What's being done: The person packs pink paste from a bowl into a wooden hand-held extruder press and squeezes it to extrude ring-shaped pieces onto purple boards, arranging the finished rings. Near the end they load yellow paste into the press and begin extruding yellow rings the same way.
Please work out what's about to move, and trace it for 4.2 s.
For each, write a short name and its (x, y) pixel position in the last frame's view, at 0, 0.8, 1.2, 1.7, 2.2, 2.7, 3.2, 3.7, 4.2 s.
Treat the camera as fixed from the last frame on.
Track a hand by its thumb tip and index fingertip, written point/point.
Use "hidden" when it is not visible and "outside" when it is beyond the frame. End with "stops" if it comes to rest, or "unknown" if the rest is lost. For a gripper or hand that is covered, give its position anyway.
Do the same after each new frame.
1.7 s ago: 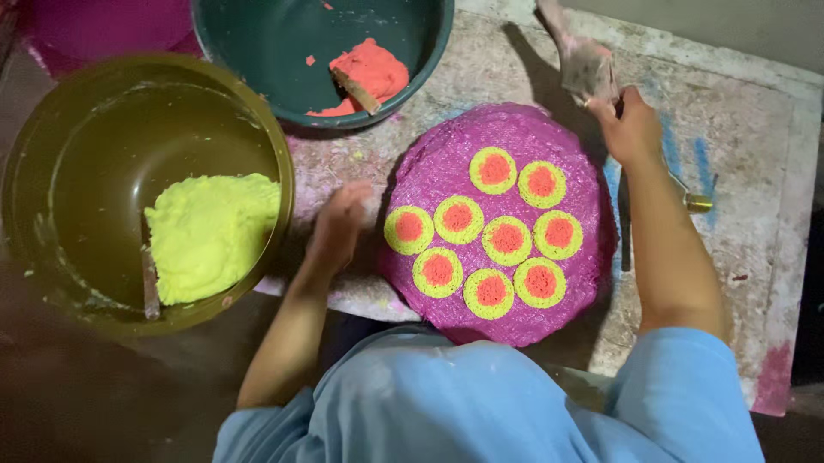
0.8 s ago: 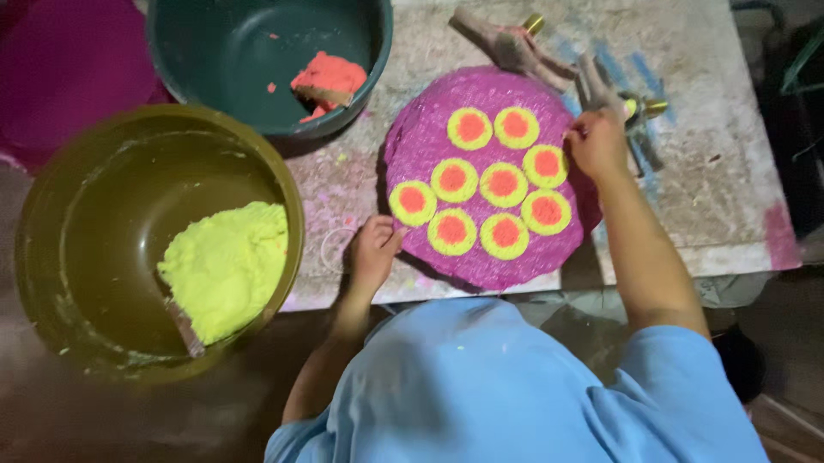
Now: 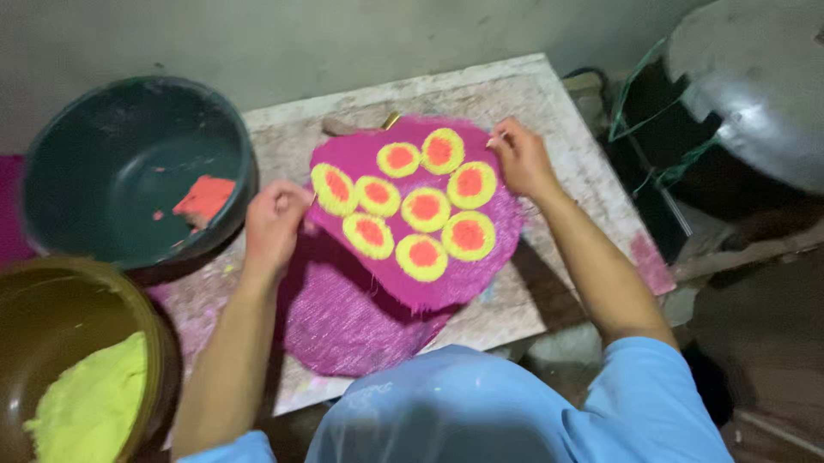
wooden press half with brass barrel and pink paste: (367, 126) (367, 126) (367, 126) (367, 126) (371, 143) (358, 124) (341, 375) (170, 396) (140, 316)
wooden press handle with white plunger: (348, 129) (348, 129) (348, 129) (348, 129) (359, 149) (363, 112) (349, 375) (270, 378) (83, 246)
purple sheet with nine yellow and pink rounds: (415, 210) (503, 125) (488, 116) stops
round purple board: (360, 302) (360, 302) (360, 302) (360, 257) (340, 247) stops
thin white plastic ring: (232, 357) (232, 357) (232, 357) (232, 357) (232, 357) (323, 282) (315, 279) stops
left hand: (310, 196)/(310, 199) (445, 104)/(444, 107) (330, 189)/(329, 176) (320, 337)/(310, 328) (270, 370)/(248, 356) (329, 310)/(326, 295) (357, 361)/(362, 336) (195, 405)/(192, 371) (183, 329)/(188, 323)
right hand: (490, 140)/(496, 137) (573, 58)/(577, 47) (513, 165)/(514, 146) (468, 221)/(495, 175) (378, 167)/(387, 130) (392, 151)/(399, 163) (378, 317)/(342, 297) (332, 339)/(331, 319) (116, 285)/(45, 258)

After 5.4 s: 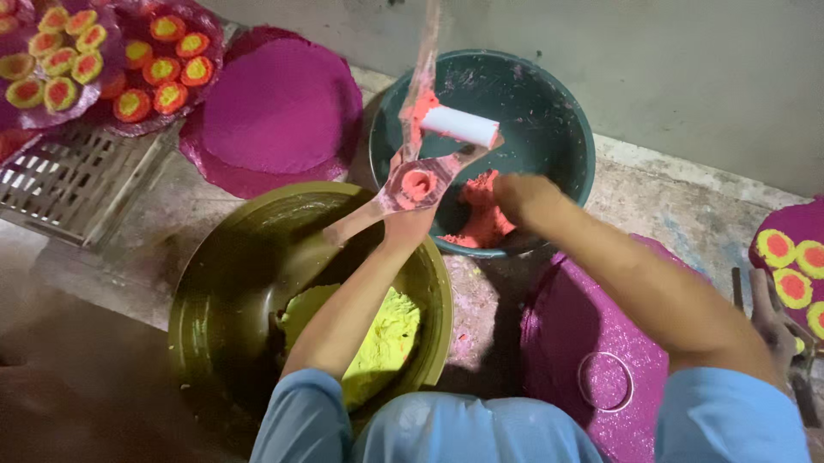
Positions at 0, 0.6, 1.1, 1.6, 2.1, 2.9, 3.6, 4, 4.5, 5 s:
wooden press half with brass barrel and pink paste: (416, 185) (422, 183) (397, 160) (426, 219) (397, 211) (421, 178) (403, 211) (411, 209) (399, 193) (414, 174)
wooden press handle with white plunger: (422, 111) (432, 110) (404, 91) (484, 164) (439, 156) (441, 109) (449, 163) (463, 161) (435, 136) (427, 88)
wooden spatula with pink paste: (492, 199) (489, 212) (456, 218) (484, 219) (473, 239) (462, 217) (468, 230) (463, 232) (465, 214) (463, 175)
left hand: (444, 174)/(430, 159) (447, 175)/(434, 156) (424, 158)/(401, 135) (437, 225)/(435, 162) (430, 227)/(417, 218) (425, 183)/(417, 130) (428, 220)/(427, 177) (432, 231)/(423, 167) (428, 201)/(412, 150) (432, 173)/(421, 131)
right hand: (503, 195)/(507, 191) (503, 221)/(499, 221) (470, 223)/(463, 212) (537, 220)/(523, 232) (551, 270)/(526, 245) (487, 248)/(483, 219) (550, 255)/(535, 239) (517, 254)/(499, 229) (516, 243)/(510, 227) (488, 219)/(478, 194)

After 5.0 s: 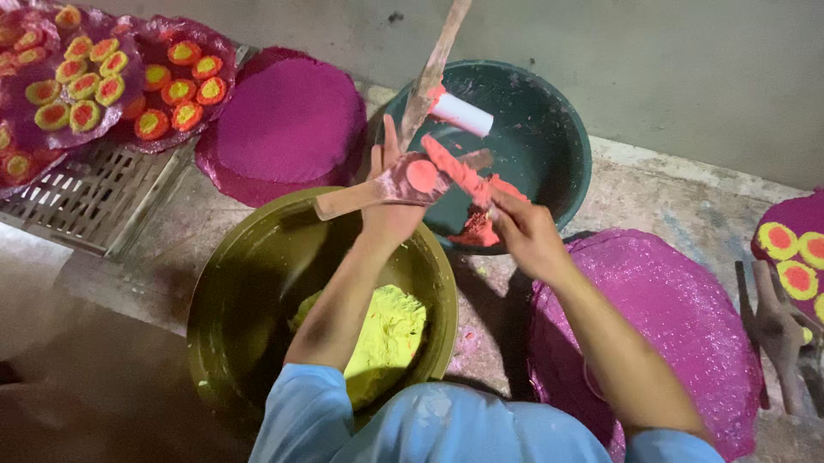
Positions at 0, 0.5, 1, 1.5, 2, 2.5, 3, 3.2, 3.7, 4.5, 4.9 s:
wooden press half with brass barrel and pink paste: (418, 177) (368, 144) (541, 363) outside (728, 383) outside (671, 413) (643, 396) (653, 391) (695, 401) (806, 435)
wooden press handle with white plunger: (429, 95) (386, 74) (740, 372) outside (822, 432) (748, 462) (717, 389) (683, 381) (688, 379) (748, 405) outside
thin white plastic ring: (600, 379) (600, 379) (600, 379) (600, 379) (605, 372) (622, 394) (622, 394) (622, 394) (622, 394) (622, 394) (619, 379)
wooden spatula with pink paste: (466, 177) (491, 199) (493, 221) stops
left hand: (436, 176)/(424, 136) (396, 159)/(396, 148) (588, 393)/(578, 366) outside/(637, 438) (593, 364)/(589, 338) (598, 350)/(678, 321) (593, 324)/(607, 299) (555, 296)/(577, 291) (563, 297)/(588, 292) (615, 323)/(631, 306) (599, 413)/(614, 328)
right hand: (491, 219)/(481, 196) (526, 214)/(526, 212) (738, 393)/outside outside outside/(750, 433) outside (766, 427)/(746, 434) (734, 417)/(712, 412) (733, 417)/(727, 453) (814, 462)/outside outside

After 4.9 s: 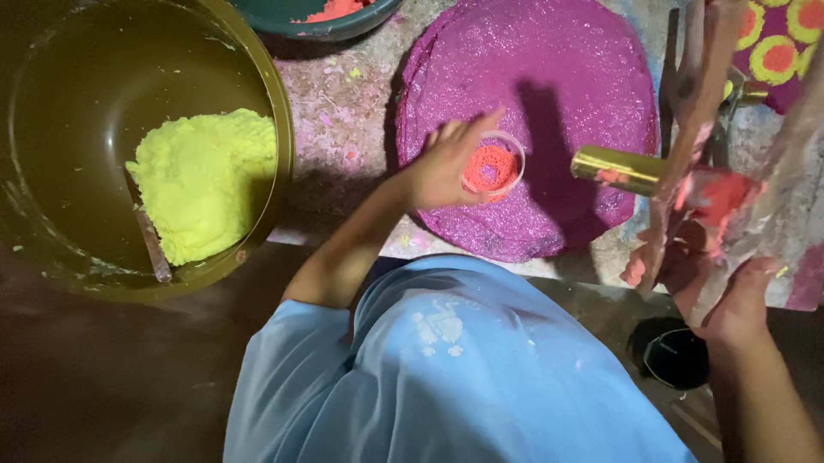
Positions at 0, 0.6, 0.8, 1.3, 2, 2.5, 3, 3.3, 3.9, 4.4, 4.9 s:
wooden press half with brass barrel and pink paste: (669, 180) (671, 183) (663, 172) (522, 202) (505, 153) (480, 153) (579, 94) (647, 111) (683, 146) (687, 142) (666, 141)
wooden press handle with white plunger: (747, 199) (747, 207) (739, 196) (571, 183) (526, 140) (496, 137) (616, 76) (702, 122) (739, 165) (738, 162) (716, 159)
thin white plastic ring: (493, 162) (481, 143) (481, 152) (475, 166) (475, 166) (475, 166) (475, 166) (478, 163) (484, 76) (484, 76) (461, 120)
left hand: (483, 204)/(499, 106) (444, 172)/(448, 123) (458, 190)/(479, 175) (406, 75)/(501, 48) (396, 57)/(421, 73) (366, 48)/(393, 65) (486, 130)/(485, 69) (474, 199)/(486, 110) (452, 185)/(472, 168) (439, 130)/(401, 64) (446, 154)/(451, 141)
right hand: (783, 267)/(672, 214) (773, 263)/(666, 214) (769, 256)/(652, 205) (610, 207)/(570, 243) (561, 160)/(576, 199) (532, 159)/(543, 195) (657, 123)/(631, 154) (728, 177)/(655, 152) (749, 223)/(669, 213) (740, 221)/(661, 207) (725, 213)/(645, 199)

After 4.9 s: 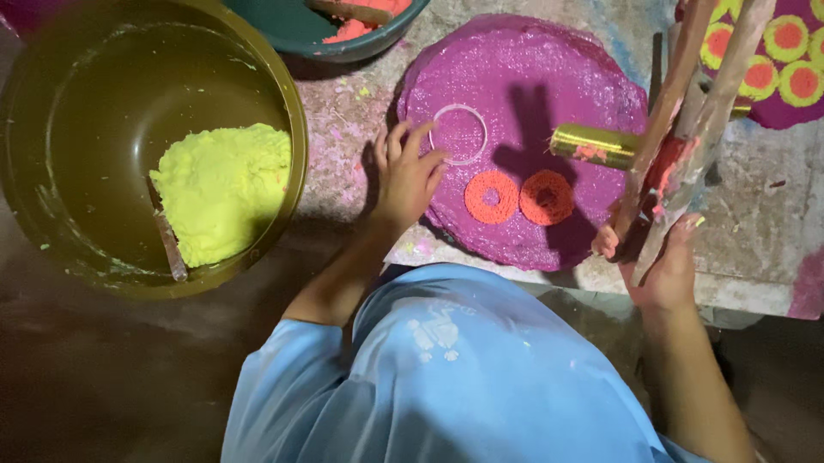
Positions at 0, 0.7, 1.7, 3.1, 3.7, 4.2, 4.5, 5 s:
wooden press half with brass barrel and pink paste: (644, 152) (494, 143) (460, 138) (671, 169) (666, 173) (666, 175) (499, 198) (366, 315)
wooden press handle with white plunger: (689, 167) (512, 121) (472, 127) (702, 172) (693, 178) (696, 179) (530, 194) (419, 326)
thin white plastic ring: (457, 135) (456, 157) (456, 157) (455, 151) (455, 150) (474, 117) (506, 105) (506, 105)
left hand: (444, 167)/(449, 155) (367, 29)/(421, 40) (348, 43)/(387, 71) (443, 159)/(446, 156) (437, 161)/(440, 155) (470, 163)/(471, 67) (542, 230)/(573, 171) (387, 332)/(409, 288)
right hand: (700, 216)/(629, 206) (564, 141)/(556, 187) (511, 141)/(520, 162) (698, 232)/(639, 242) (693, 233)/(633, 233) (679, 224)/(623, 217) (564, 248)/(592, 218) (462, 314)/(475, 276)

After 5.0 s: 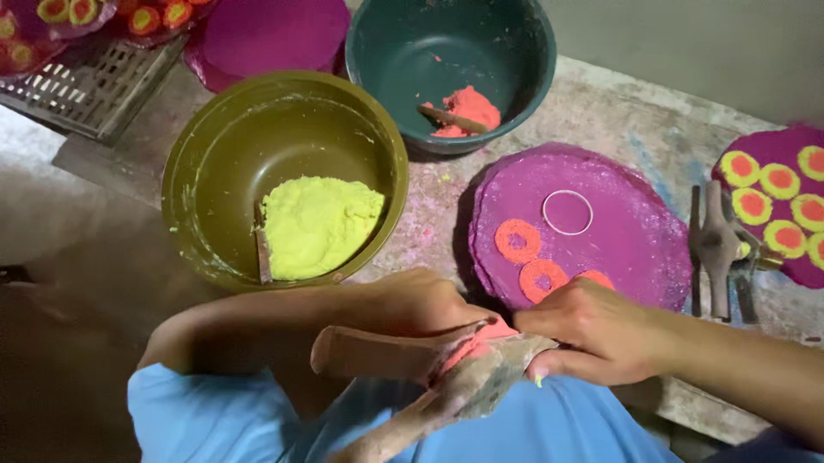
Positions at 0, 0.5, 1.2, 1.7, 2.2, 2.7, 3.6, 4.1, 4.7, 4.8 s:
wooden press half with brass barrel and pink paste: (444, 354) (416, 197) (446, 214) (488, 204) (423, 135) (388, 104) (408, 71) (415, 66) (436, 93) (439, 93)
wooden press handle with white plunger: (487, 377) (555, 315) (520, 176) (535, 136) (470, 74) (418, 23) (436, 7) outside (478, 38) (483, 46)
wooden spatula with pink paste: (453, 120) (453, 120) (453, 120) (453, 120) hidden hidden (462, 96) (461, 75) (456, 86) (451, 86)
pink paste ring: (518, 240) (518, 240) (509, 265) (567, 233) hidden hidden hidden hidden hidden hidden
left hand: (465, 371)/(488, 338) (417, 234)/(429, 241) (452, 248)/(461, 233) (510, 211)/(515, 184) (438, 168)/(441, 148) (404, 122)/(409, 106) (427, 83)/(393, 26) (438, 68)/(430, 12) (434, 85)/(429, 27) (438, 94)/(438, 38)
right hand: (531, 372)/(542, 344) (605, 313)/(618, 292) (506, 273)/(503, 248) (597, 246)/(592, 226) (639, 180)/(632, 161) (452, 106)/(462, 102) (487, 138)/(483, 142) (481, 110)/(472, 102) (478, 104)/(477, 100) (475, 114)/(475, 108)

